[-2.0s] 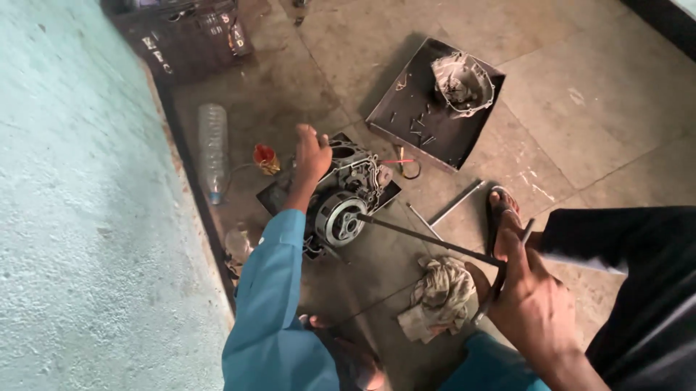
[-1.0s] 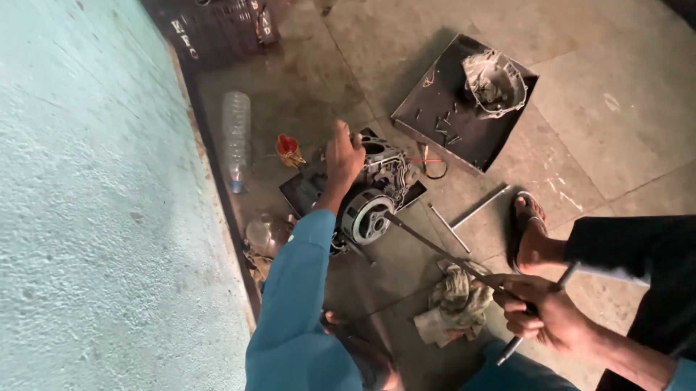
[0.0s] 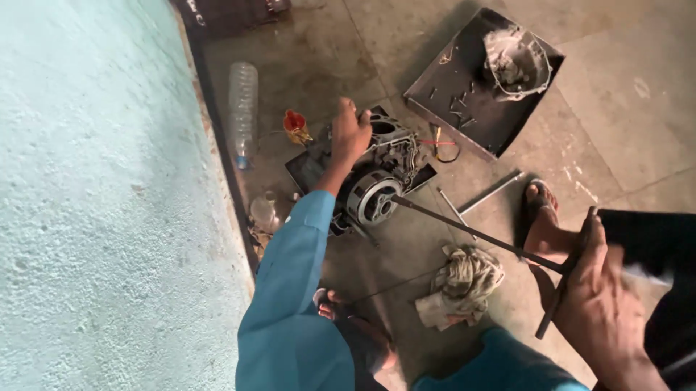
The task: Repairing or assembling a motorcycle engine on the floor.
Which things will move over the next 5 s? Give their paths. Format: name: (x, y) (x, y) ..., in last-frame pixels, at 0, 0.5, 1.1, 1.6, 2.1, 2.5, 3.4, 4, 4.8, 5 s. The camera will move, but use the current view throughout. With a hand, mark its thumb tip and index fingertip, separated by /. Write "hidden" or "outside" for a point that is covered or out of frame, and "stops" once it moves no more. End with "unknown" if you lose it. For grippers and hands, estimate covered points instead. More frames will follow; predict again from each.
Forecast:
long dark T-handle socket wrench: (487, 238) (472, 248) (460, 251) (474, 234) (465, 250) (478, 246) (472, 257) (484, 240) (482, 237) (488, 231)
left hand: (367, 111)/(353, 106) (357, 112)/(344, 108) (360, 111)/(349, 112) (357, 112)/(347, 112) (356, 114)/(346, 113) (356, 120)/(346, 118) (360, 117)/(353, 115) (362, 114)/(355, 112) (363, 117)/(354, 113) (366, 113)/(359, 110)
right hand: (543, 271)/(596, 218) (538, 311)/(517, 254) (530, 309)/(513, 280) (537, 268)/(560, 226) (520, 273)/(498, 262) (519, 300)/(489, 259) (533, 268)/(509, 266) (534, 292)/(496, 242) (565, 278)/(543, 256) (559, 270)/(556, 245)

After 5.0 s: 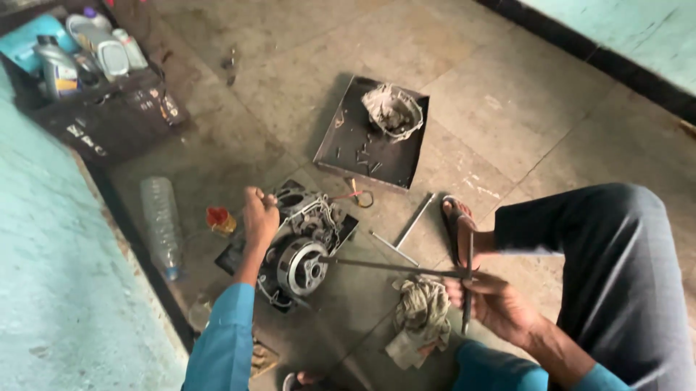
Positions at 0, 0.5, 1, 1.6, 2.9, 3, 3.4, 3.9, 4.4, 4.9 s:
long dark T-handle socket wrench: (402, 268) (395, 286) (400, 272) (398, 276) (396, 272) (389, 275) (397, 279) (386, 282) (398, 270) (395, 281)
right hand: (468, 282)/(460, 260) (437, 280)/(439, 279) (448, 286)/(476, 233) (464, 298)/(455, 244) (463, 269)/(437, 266) (449, 284)/(434, 252) (461, 289)/(442, 293) (473, 308)/(422, 283) (458, 286)/(470, 232) (473, 305)/(430, 277)

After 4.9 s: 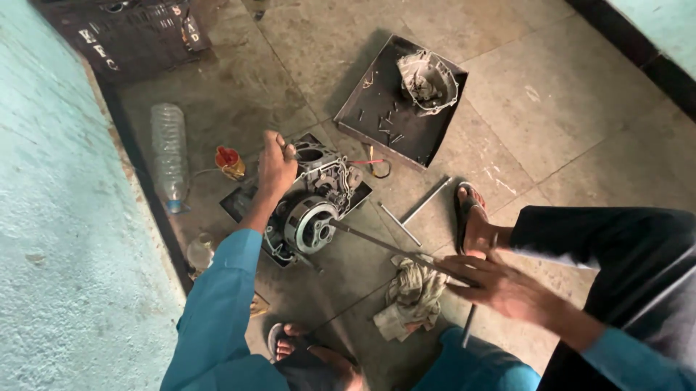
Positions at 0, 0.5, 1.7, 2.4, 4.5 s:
left hand: (290, 147)/(279, 142) (287, 144)/(277, 141) (297, 144)/(288, 140) (301, 144)/(293, 139) (297, 134)/(290, 126)
right hand: (487, 295)/(451, 259) (483, 273)/(465, 263) (492, 318)/(446, 274) (505, 272)/(498, 239) unknown

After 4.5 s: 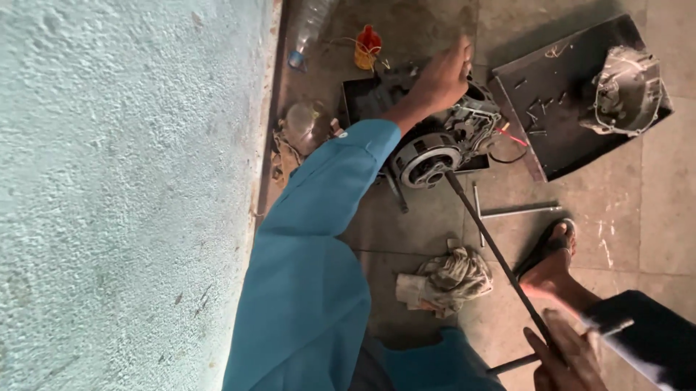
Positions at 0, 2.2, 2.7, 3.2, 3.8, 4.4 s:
long dark T-handle socket wrench: hidden (449, 263) (454, 255) (459, 247) (426, 245) hidden

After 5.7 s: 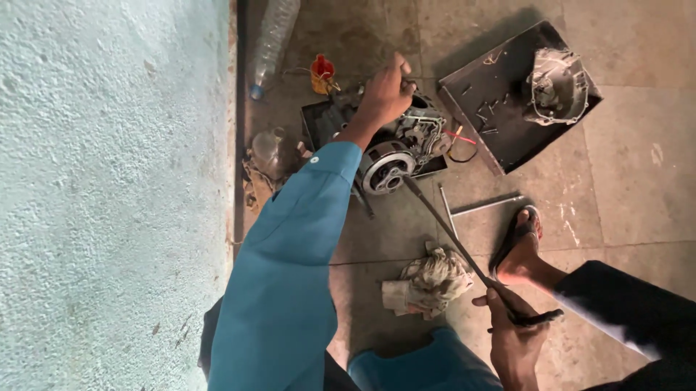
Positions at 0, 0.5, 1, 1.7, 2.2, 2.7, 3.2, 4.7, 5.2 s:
long dark T-handle socket wrench: (457, 243) hidden (496, 262) (468, 265) (467, 266) (461, 268) (468, 258) (474, 267) (487, 255)
left hand: (410, 85)/(403, 68) (391, 115)/(386, 97) (396, 80)/(386, 65) (420, 93)/(406, 97) (421, 92)/(410, 88) (422, 91)/(411, 82) (422, 88)/(411, 78) (426, 86)/(419, 75) (427, 89)/(423, 76)
right hand: (492, 292)/(489, 284) outside (538, 292)/(530, 290) (506, 313)/(500, 303) (505, 313)/(496, 305) (490, 317)/(480, 302) (516, 320)/(557, 296) (502, 334)/(543, 288) (546, 323)/(556, 320)

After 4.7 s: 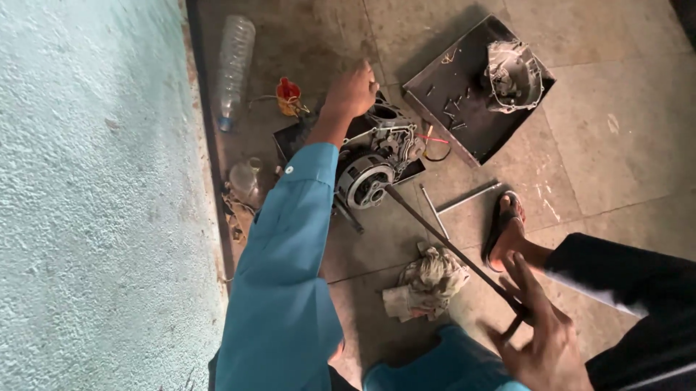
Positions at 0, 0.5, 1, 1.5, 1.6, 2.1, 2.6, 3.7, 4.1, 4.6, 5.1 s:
long dark T-handle socket wrench: (457, 252) (470, 237) (477, 239) (466, 243) (460, 238) (471, 237) (467, 246) (380, 260) stops
left hand: (377, 87)/(368, 77) (379, 89)/(372, 78) (380, 89)/(374, 79) (376, 88)/(369, 80) (376, 87)/(369, 80) (377, 90)/(369, 80) (378, 87)/(370, 79) (368, 80)/(367, 70) (374, 75)/(369, 64) (371, 84)/(361, 51) (368, 82)/(354, 46)
right hand: (497, 312)/(525, 257) (540, 290)/(548, 285) (518, 289)/(523, 252) (524, 268)/(582, 228) (521, 273)/(585, 229) (547, 285)/(543, 261) (545, 292)/(545, 277) (493, 248)/(493, 232) (391, 181)/(387, 191) (389, 175)/(391, 184) (388, 181)/(393, 175)

